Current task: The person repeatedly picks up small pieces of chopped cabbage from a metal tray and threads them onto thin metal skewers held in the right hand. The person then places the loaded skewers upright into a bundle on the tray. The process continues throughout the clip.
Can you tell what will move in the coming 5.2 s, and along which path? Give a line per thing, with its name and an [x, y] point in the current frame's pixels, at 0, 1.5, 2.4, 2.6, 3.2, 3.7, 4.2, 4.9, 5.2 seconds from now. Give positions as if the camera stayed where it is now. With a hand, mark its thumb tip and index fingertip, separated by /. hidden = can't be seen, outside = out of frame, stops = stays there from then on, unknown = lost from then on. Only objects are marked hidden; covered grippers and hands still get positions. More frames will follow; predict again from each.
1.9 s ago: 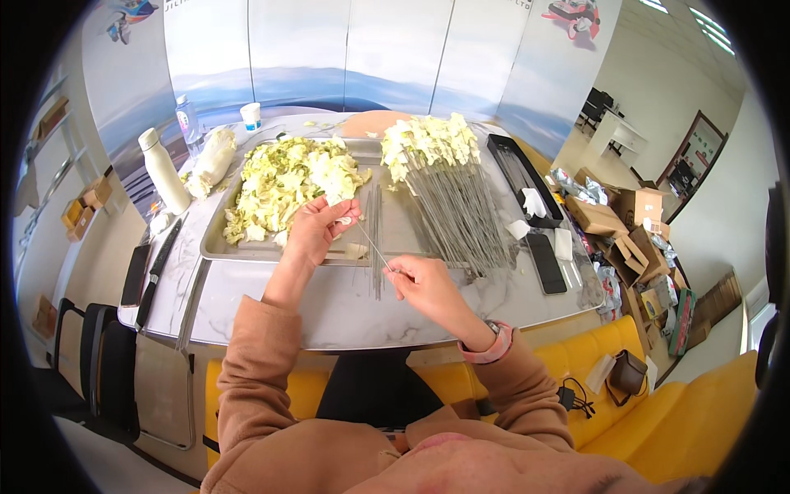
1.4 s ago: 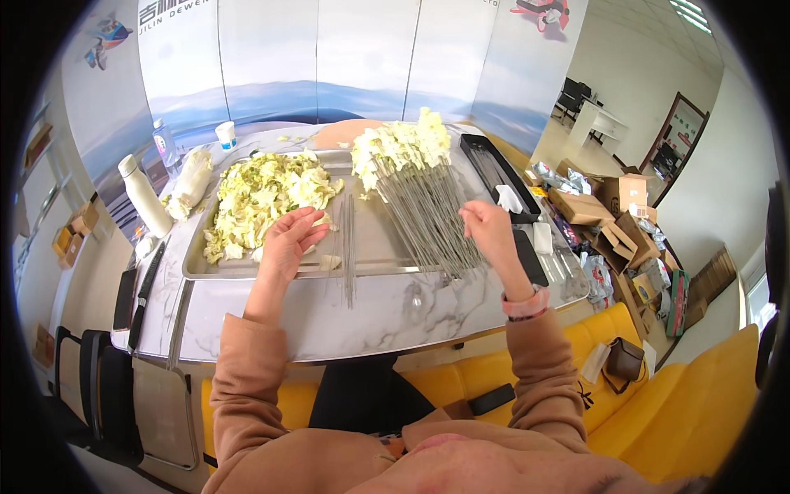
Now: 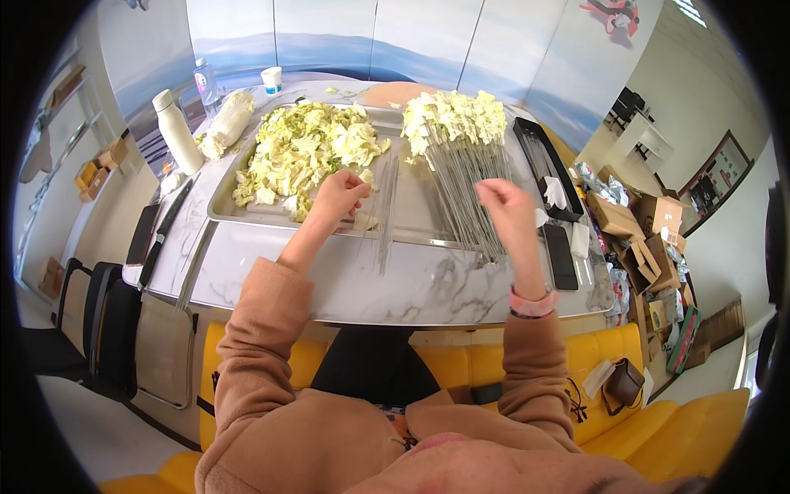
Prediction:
thin metal skewer: hidden [398, 186] [403, 182] [391, 189] [379, 198] [378, 198] [379, 199] [388, 218] [374, 204]
small pale cabbage piece: hidden hidden [334, 120] [335, 135] [335, 139] [336, 138] [335, 140] [359, 172] [346, 157]
left hand: [368, 186]/[364, 190] [385, 178]/[384, 179] [337, 128]/[338, 116] [335, 141]/[336, 128] [328, 141]/[333, 132] [329, 141]/[334, 131] [333, 143]/[335, 132] [357, 160]/[363, 162] [341, 150]/[348, 149]
right hand: [482, 191]/[480, 189] [405, 166]/[396, 166] [406, 169]/[395, 173] [391, 177]/[379, 180] [378, 198]/[371, 187] [376, 199]/[368, 188] [378, 199]/[369, 191] [378, 195]/[370, 189] [393, 238]/[390, 225]

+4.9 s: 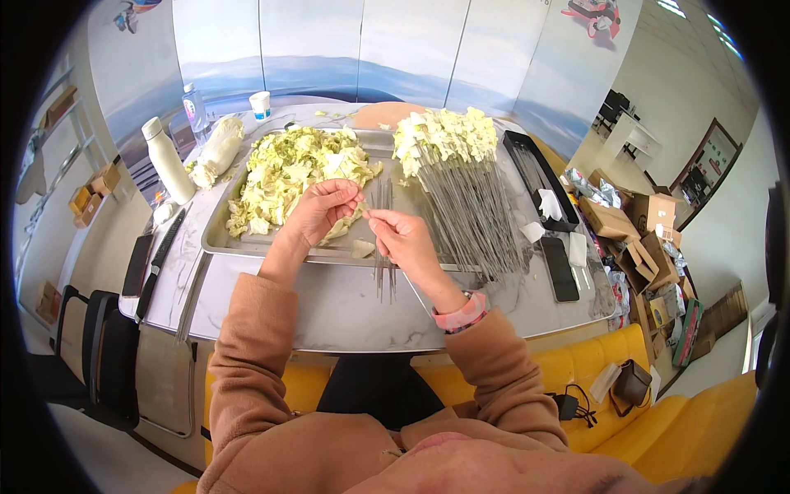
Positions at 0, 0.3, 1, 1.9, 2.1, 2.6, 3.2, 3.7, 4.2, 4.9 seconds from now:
thin metal skewer: [384, 245] [369, 231] [490, 167] [494, 186] [498, 189] hidden hidden hidden hidden hidden
thin metal skewer: hidden hidden hidden hidden hidden hidden [390, 239] [386, 238] [384, 235] [397, 224]
small pale cabbage piece: [352, 199] [338, 184] [469, 111] hidden hidden hidden hidden hidden hidden hidden
left hand: [349, 187]/[356, 188] [332, 178]/[339, 176] [349, 190]/[357, 188] [353, 199]/[360, 202] [357, 202]/[362, 205] [360, 214]/[361, 217] [375, 216]/[372, 215] [375, 211]/[371, 213] [365, 184]/[364, 191] [358, 175]/[362, 159]
right hand: [373, 222]/[365, 216] [391, 266]/[387, 252] [500, 193]/[499, 194] [498, 203]/[503, 195] [503, 204]/[509, 197] [401, 237]/[405, 238] [386, 231]/[396, 225] [384, 229]/[393, 226] [377, 217]/[375, 215] [394, 210]/[393, 214]

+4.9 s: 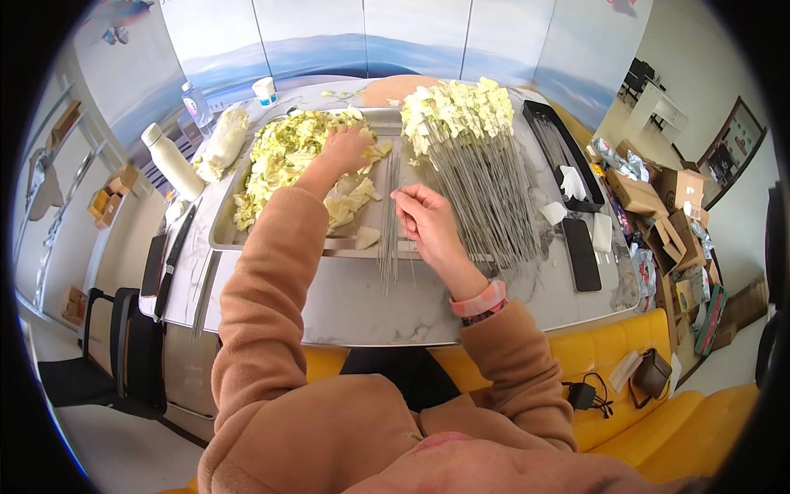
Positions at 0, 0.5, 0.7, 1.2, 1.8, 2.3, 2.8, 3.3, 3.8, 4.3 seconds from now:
thin metal skewer: [402, 210] [400, 210] [400, 212] [402, 222] [401, 221] [397, 222] stops
small pale cabbage piece: hidden hidden hidden hidden hidden hidden hidden hidden [323, 196] [320, 163]
left hand: [367, 156]/[369, 139] [317, 164]/[321, 151] [304, 178]/[306, 171] [307, 199]/[305, 177] [272, 180]/[269, 166] [314, 193]/[315, 175] [305, 175]/[307, 168] [314, 226]/[319, 215] [321, 200]/[321, 196] [323, 159]/[328, 155]

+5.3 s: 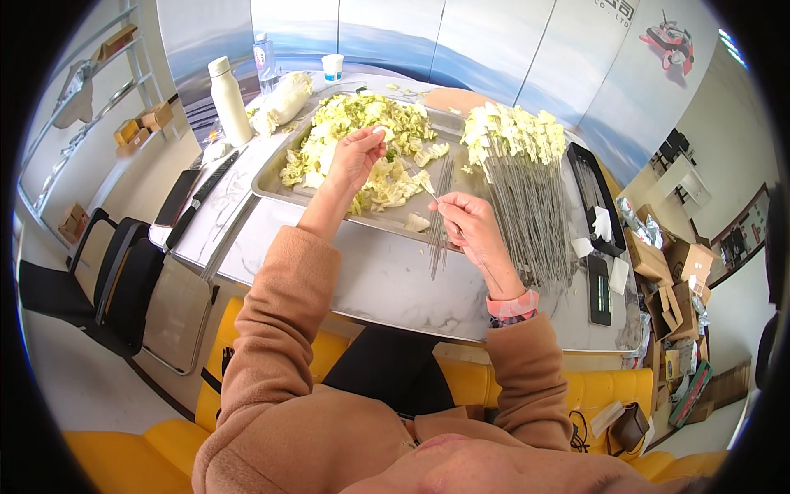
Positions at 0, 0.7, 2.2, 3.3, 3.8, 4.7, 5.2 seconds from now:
thin metal skewer: [442, 214] [443, 212] [433, 205] [557, 204] [555, 204] hidden hidden
small pale cabbage piece: [381, 132] [390, 136] [391, 146] [546, 127] [543, 130] hidden hidden
left hand: [380, 132]/[383, 130] [391, 141]/[398, 131] [392, 140]/[400, 143] [397, 150]/[404, 150] [398, 149]/[404, 151] [397, 156]/[398, 160] [394, 148]/[397, 148]
right hand: [441, 206]/[434, 210] [442, 206]/[433, 209] [463, 258]/[468, 256] [566, 233]/[565, 237] [563, 231]/[567, 229] [449, 204]/[456, 212] [450, 207]/[452, 222]

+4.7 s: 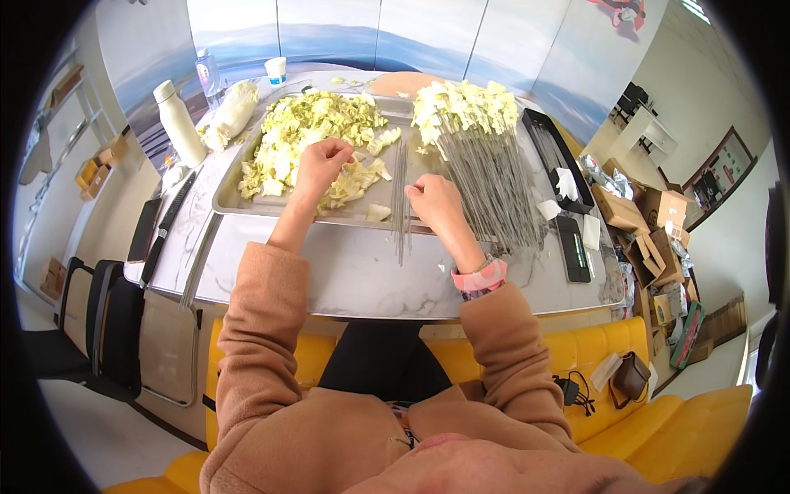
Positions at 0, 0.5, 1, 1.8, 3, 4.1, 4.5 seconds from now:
folded pale cabbage piece: hidden hidden hidden hidden hidden [387, 137] [373, 145]
left hand: [349, 149]/[351, 153] [345, 141]/[348, 142] [344, 156]/[352, 154] [353, 140]/[351, 136] [340, 142]/[339, 137] [376, 141]/[401, 133] [366, 147]/[377, 141]
right hand: [407, 188]/[416, 195] [409, 191]/[414, 205] [413, 199]/[413, 207] [420, 182]/[419, 186] [416, 175]/[409, 175] [416, 178]/[417, 181] [416, 176]/[417, 178]

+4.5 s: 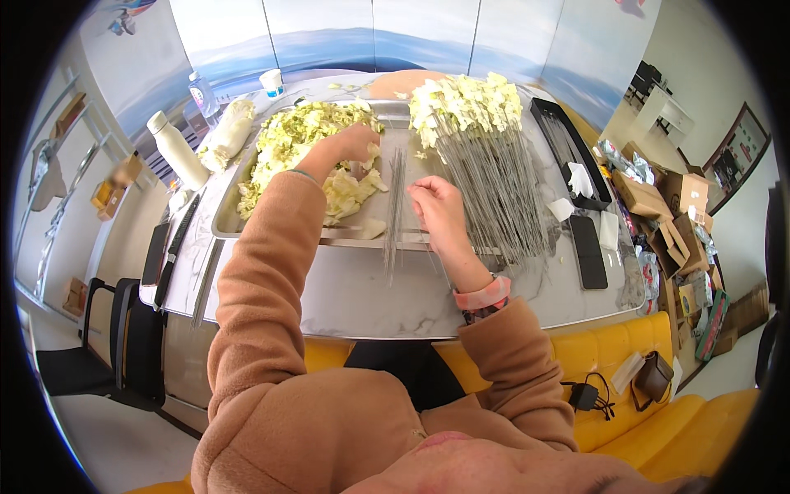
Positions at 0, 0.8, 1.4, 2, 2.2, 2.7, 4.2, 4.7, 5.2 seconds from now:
thin metal skewer: [413, 203] [397, 198] [390, 210] [394, 213] stops
folded pale cabbage piece: [372, 152] [323, 153] [305, 155] [307, 158] [307, 159] [305, 165] stops
left hand: [365, 155]/[376, 147] [316, 156]/[317, 155] [297, 154]/[299, 154] [301, 158]/[301, 157] [303, 160]/[302, 156] [300, 167]/[302, 159] [305, 181]/[303, 160] [297, 175]/[294, 155] [295, 176]/[297, 162]
right hand: [410, 187]/[411, 189] [396, 202]/[388, 201] [402, 218]/[386, 206] [405, 222]/[389, 210] stops

